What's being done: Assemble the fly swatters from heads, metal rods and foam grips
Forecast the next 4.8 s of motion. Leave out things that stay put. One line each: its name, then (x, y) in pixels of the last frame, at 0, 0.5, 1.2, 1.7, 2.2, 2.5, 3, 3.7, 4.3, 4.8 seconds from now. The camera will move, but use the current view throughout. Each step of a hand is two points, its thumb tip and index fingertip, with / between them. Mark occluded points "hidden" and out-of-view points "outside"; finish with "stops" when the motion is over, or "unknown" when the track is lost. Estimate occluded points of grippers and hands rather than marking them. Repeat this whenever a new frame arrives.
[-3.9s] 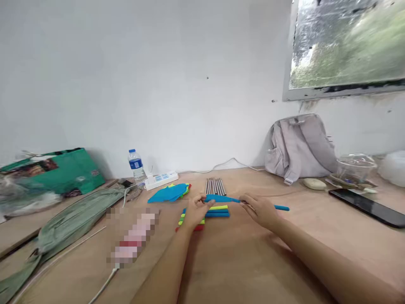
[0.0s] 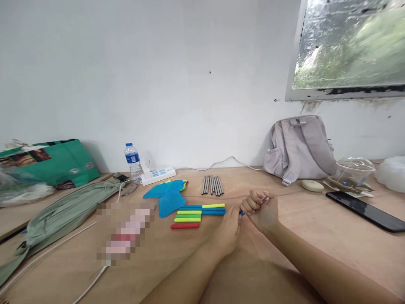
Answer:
metal rod: (256, 205) (253, 207) (250, 211) (251, 209) (251, 210) (251, 210) (252, 207) (254, 204) (257, 187) (236, 187)
blue foam grip: (242, 214) (238, 221) (231, 241) (233, 219) (226, 221) (222, 221) (215, 222) (217, 223) (218, 223) (226, 223)
left hand: (242, 219)/(248, 219) (245, 219)/(244, 223) (253, 248)/(240, 234) (240, 218)/(240, 221) (238, 221)/(241, 221) (243, 220)/(242, 221) (238, 215)/(243, 218) (235, 224)/(234, 218) (227, 228)/(238, 226) (225, 226)/(233, 221)
right hand: (262, 190)/(262, 205) (256, 194)/(259, 207) (253, 193)/(257, 209) (257, 195)/(259, 208) (257, 198)/(258, 211) (255, 195)/(258, 209) (258, 196)/(259, 210) (269, 182)/(271, 197) (248, 193)/(251, 195) (236, 192)/(234, 186)

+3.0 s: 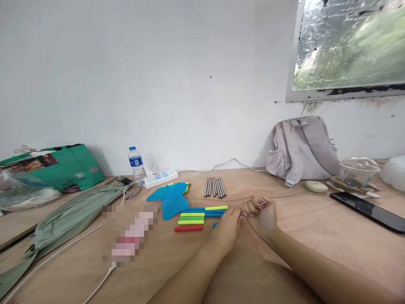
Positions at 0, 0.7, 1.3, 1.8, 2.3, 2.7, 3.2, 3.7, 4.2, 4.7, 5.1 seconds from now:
blue fly swatter head: (174, 206) (174, 206) (174, 206) (174, 206) (174, 206) (174, 206) (174, 206) (175, 198) (175, 188) (174, 185) (174, 184)
metal rod: (256, 209) (257, 205) (259, 189) (238, 189) (225, 187) stops
blue foam grip: (218, 225) (220, 225) (222, 225) (229, 225) (226, 226) (224, 220) (214, 218) (214, 214) stops
red foam grip: (189, 228) (189, 228) (189, 228) (189, 228) (190, 228) (211, 237) (216, 223) stops
left hand: (242, 217)/(247, 220) (239, 226)/(238, 220) (231, 230)/(242, 228) (229, 228)/(236, 223) (181, 234)/(188, 226) (199, 239)/(205, 239) (207, 220)/(208, 215) (174, 214)/(182, 205) (182, 197)/(183, 195) (178, 199)/(183, 191) unknown
right hand: (261, 197)/(262, 211) (271, 184)/(274, 198) (251, 195)/(254, 196) (239, 194)/(237, 188) (226, 208)/(223, 206) (226, 222)/(218, 221) (228, 231)/(222, 230) (227, 226)/(219, 230) (222, 225)/(221, 229) (224, 227)/(223, 228) (224, 223)/(220, 223)

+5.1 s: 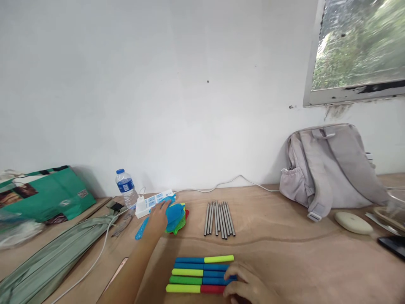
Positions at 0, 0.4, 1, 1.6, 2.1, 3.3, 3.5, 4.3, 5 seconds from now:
blue fly swatter head: (168, 216) (169, 213) (173, 213) (179, 215) hidden (180, 219) stops
metal rod: (230, 219) (230, 219) (230, 219) (230, 219) (230, 219) (230, 219) (230, 219) (230, 219) (237, 223)
blue fly swatter head: (150, 229) (147, 229) (148, 232) (152, 238) hidden (152, 242) stops
right hand: (231, 300)/(225, 299) (237, 299)/(224, 290) (239, 297)/(227, 294) (238, 302)/(223, 272) (230, 302)/(218, 267) (232, 295)/(220, 275) (232, 295)/(220, 276) (238, 242)/(233, 236) (241, 235)/(244, 238)

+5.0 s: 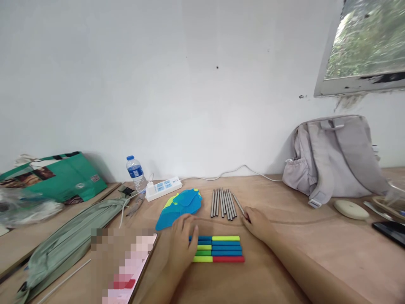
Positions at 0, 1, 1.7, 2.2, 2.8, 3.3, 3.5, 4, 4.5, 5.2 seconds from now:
blue fly swatter head: (187, 202) (192, 202) (192, 202) (195, 191) (206, 208) (204, 210) (205, 210) (208, 215) (208, 208) (144, 207)
metal rod: (240, 207) (277, 212) (272, 218) (256, 203) (256, 206) (254, 207) (253, 209) (255, 212) (252, 210) (196, 196)
left hand: (195, 226)/(197, 218) (193, 213)/(195, 201) (186, 209)/(190, 202) (191, 185)/(188, 183) (203, 189)/(205, 193) (202, 192)/(202, 193) (203, 192)/(203, 194) (217, 205)/(206, 198) (213, 202)/(200, 186) (191, 200)/(193, 200)
right hand: (244, 217)/(246, 220) (265, 216)/(267, 214) (271, 213)/(271, 228) (257, 206)/(249, 206) (257, 210)/(245, 200) (257, 212)/(244, 202) (256, 212)/(244, 203) (256, 213)/(252, 213) (252, 213)/(244, 210) (247, 231)/(240, 232)

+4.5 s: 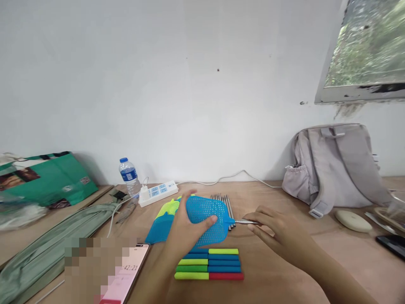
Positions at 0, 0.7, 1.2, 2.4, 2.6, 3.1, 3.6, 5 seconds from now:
blue fly swatter head: (205, 220) (134, 217) (138, 220) (147, 218) (150, 219) (153, 222) (164, 228) hidden
metal rod: (252, 223) (192, 204) (195, 214) (203, 207) (210, 209) (218, 214) (222, 231) (225, 223)
blue foam grip: (224, 263) (224, 263) (224, 263) (238, 218) (245, 215) (262, 218) (253, 236) (250, 226)
left hand: (211, 214)/(197, 194) (186, 209)/(189, 209) (189, 214)/(190, 221) (194, 211)/(197, 210) (198, 213)/(202, 210) (203, 217)/(208, 213) (207, 231)/(222, 226) (215, 223)/(219, 223)
right hand: (253, 226)/(244, 223) (247, 246)/(240, 247) (252, 264)/(240, 268) (253, 212)/(253, 214) (260, 203)/(258, 205) (253, 221)/(251, 213) (247, 240)/(246, 235) (244, 227)/(239, 224)

